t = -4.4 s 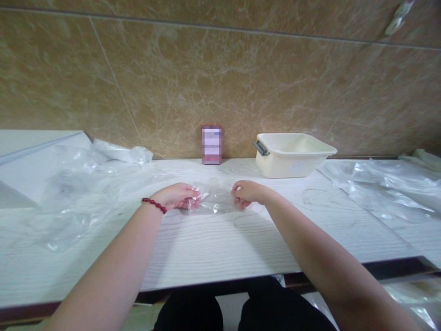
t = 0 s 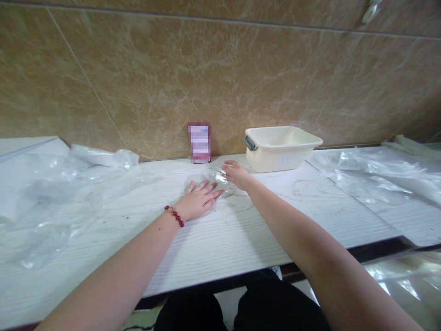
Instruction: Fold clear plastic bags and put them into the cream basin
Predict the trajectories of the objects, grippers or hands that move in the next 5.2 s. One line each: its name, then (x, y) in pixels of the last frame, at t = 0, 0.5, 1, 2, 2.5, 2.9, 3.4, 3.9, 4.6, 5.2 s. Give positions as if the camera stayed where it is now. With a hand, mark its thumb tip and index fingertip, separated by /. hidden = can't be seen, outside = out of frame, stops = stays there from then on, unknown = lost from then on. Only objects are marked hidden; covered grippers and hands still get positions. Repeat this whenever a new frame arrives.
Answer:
clear plastic bag: (218, 182) (219, 189) (219, 192) (209, 191) (214, 188) (216, 190) (218, 191) (206, 184) (208, 188) (208, 184)
left hand: (215, 200)/(222, 191) (215, 202)/(223, 193) (215, 201)/(224, 192) (208, 194)/(208, 183) unknown
right hand: (223, 166)/(223, 163) (223, 186)/(226, 184) (232, 195)/(230, 192) (209, 191)/(209, 179) (228, 190)/(226, 185) (233, 198)/(231, 199) (229, 197)/(226, 196) (227, 165)/(218, 178) (221, 178)/(217, 176) (230, 180)/(226, 180)

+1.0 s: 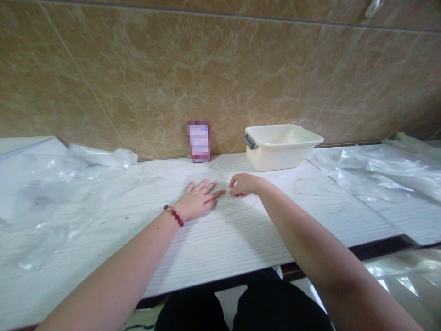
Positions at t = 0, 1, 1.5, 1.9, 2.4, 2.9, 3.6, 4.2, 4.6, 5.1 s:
clear plastic bag: (219, 191) (209, 191) (214, 187) (216, 189) (218, 190) (206, 184) (207, 187) (208, 183) (207, 181) (203, 174)
left hand: (215, 201)/(224, 192) (207, 193)/(207, 182) unknown
right hand: (232, 194)/(230, 191) (209, 191)/(209, 178) (228, 189)/(226, 184) (233, 198)/(231, 198) (229, 196)/(226, 195) (226, 164)/(218, 177) (221, 177)/(217, 175) (230, 179)/(226, 179) (227, 178)/(225, 180) (221, 172)/(221, 174)

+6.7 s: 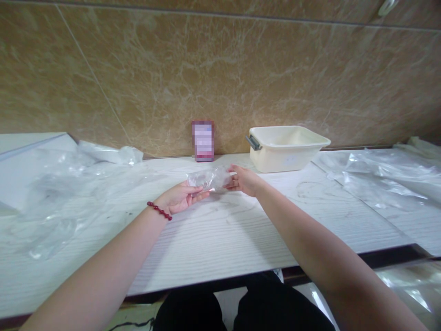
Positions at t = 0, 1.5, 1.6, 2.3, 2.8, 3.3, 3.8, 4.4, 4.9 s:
clear plastic bag: (209, 180) (214, 199) (214, 200) (217, 193) (217, 193) (219, 187) (204, 175) (205, 180) (253, 128)
left hand: (203, 189)/(208, 181) (212, 202)/(214, 190) (212, 203)/(215, 190) (216, 203)/(206, 186) unknown
right hand: (230, 165)/(227, 171) (208, 186)/(204, 179) (206, 190)/(202, 181) (231, 188)/(230, 178) (225, 186)/(227, 187) (226, 174)/(228, 172) (215, 147)/(215, 155) (208, 174)/(208, 175) (257, 123)/(254, 123)

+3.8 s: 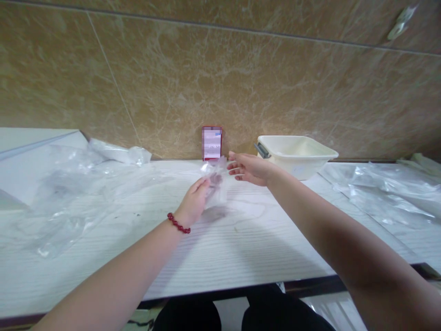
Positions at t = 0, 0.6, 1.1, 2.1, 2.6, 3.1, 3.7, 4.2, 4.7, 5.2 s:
clear plastic bag: (216, 181) (217, 186) (266, 137) (271, 146) (273, 149) hidden hidden hidden hidden hidden
left hand: (211, 179)/(218, 175) (210, 179)/(223, 174) (205, 177)/(214, 171) (209, 181)/(217, 176) (210, 182)/(218, 177) (211, 182)/(220, 179) (211, 181)/(222, 180) (207, 183)/(212, 181) (131, 181)/(126, 177) (104, 175)/(105, 181)
right hand: (229, 154)/(227, 162) (221, 180)/(220, 181) (270, 133)/(266, 132) (272, 154)/(275, 152) (274, 156)/(274, 154) (268, 156)/(273, 156) (269, 152)/(275, 156) unknown

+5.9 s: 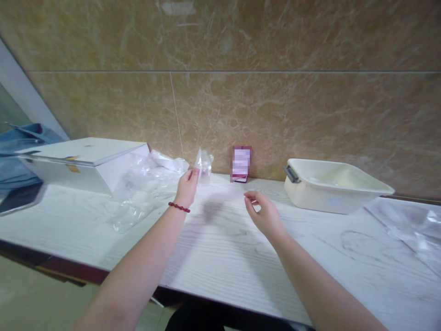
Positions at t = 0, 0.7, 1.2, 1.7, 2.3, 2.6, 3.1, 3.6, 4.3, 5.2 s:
clear plastic bag: (202, 168) (236, 210) (245, 202) (247, 207) (240, 204) (240, 208) (231, 207) (239, 200) (242, 204) (246, 179)
left hand: (198, 170)/(202, 174) (236, 196)/(241, 200) (232, 193)/(234, 193) (236, 198)/(236, 189) (227, 189)/(229, 185) (225, 187)/(227, 187) (223, 188)/(222, 191) (223, 194)/(222, 184) (233, 180)/(234, 178) (225, 166)/(226, 164)
right hand: (248, 201)/(245, 196) (250, 203)/(249, 204) (258, 194)/(255, 197) (251, 202)/(249, 197) (261, 190)/(258, 195) (263, 189)/(259, 199) (249, 210)/(250, 188) (264, 193)/(267, 182) (267, 204)/(262, 178) (271, 159)/(271, 162)

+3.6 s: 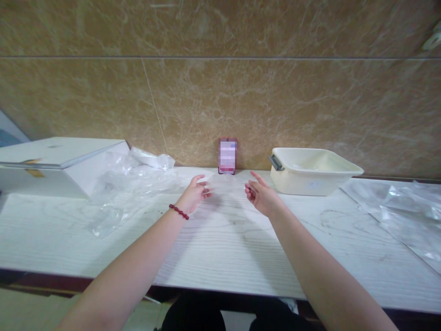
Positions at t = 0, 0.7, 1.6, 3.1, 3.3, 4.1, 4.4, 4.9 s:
clear plastic bag: (226, 191) (226, 195) (231, 171) (225, 208) (225, 207) (246, 210) (248, 212) (249, 213)
left hand: (209, 188)/(208, 177) (217, 172)/(218, 170) (209, 158)/(210, 157) (236, 240)/(229, 220) (235, 241)/(226, 219) (236, 210)/(231, 197) (238, 210)/(232, 194) (247, 216)/(249, 210)
right hand: (250, 182)/(252, 172) (251, 193)/(246, 168) (253, 148)/(253, 151) (231, 225)/(223, 213) (229, 222)/(225, 205) (264, 198)/(267, 198) (265, 204)/(266, 208) (257, 200)/(259, 201)

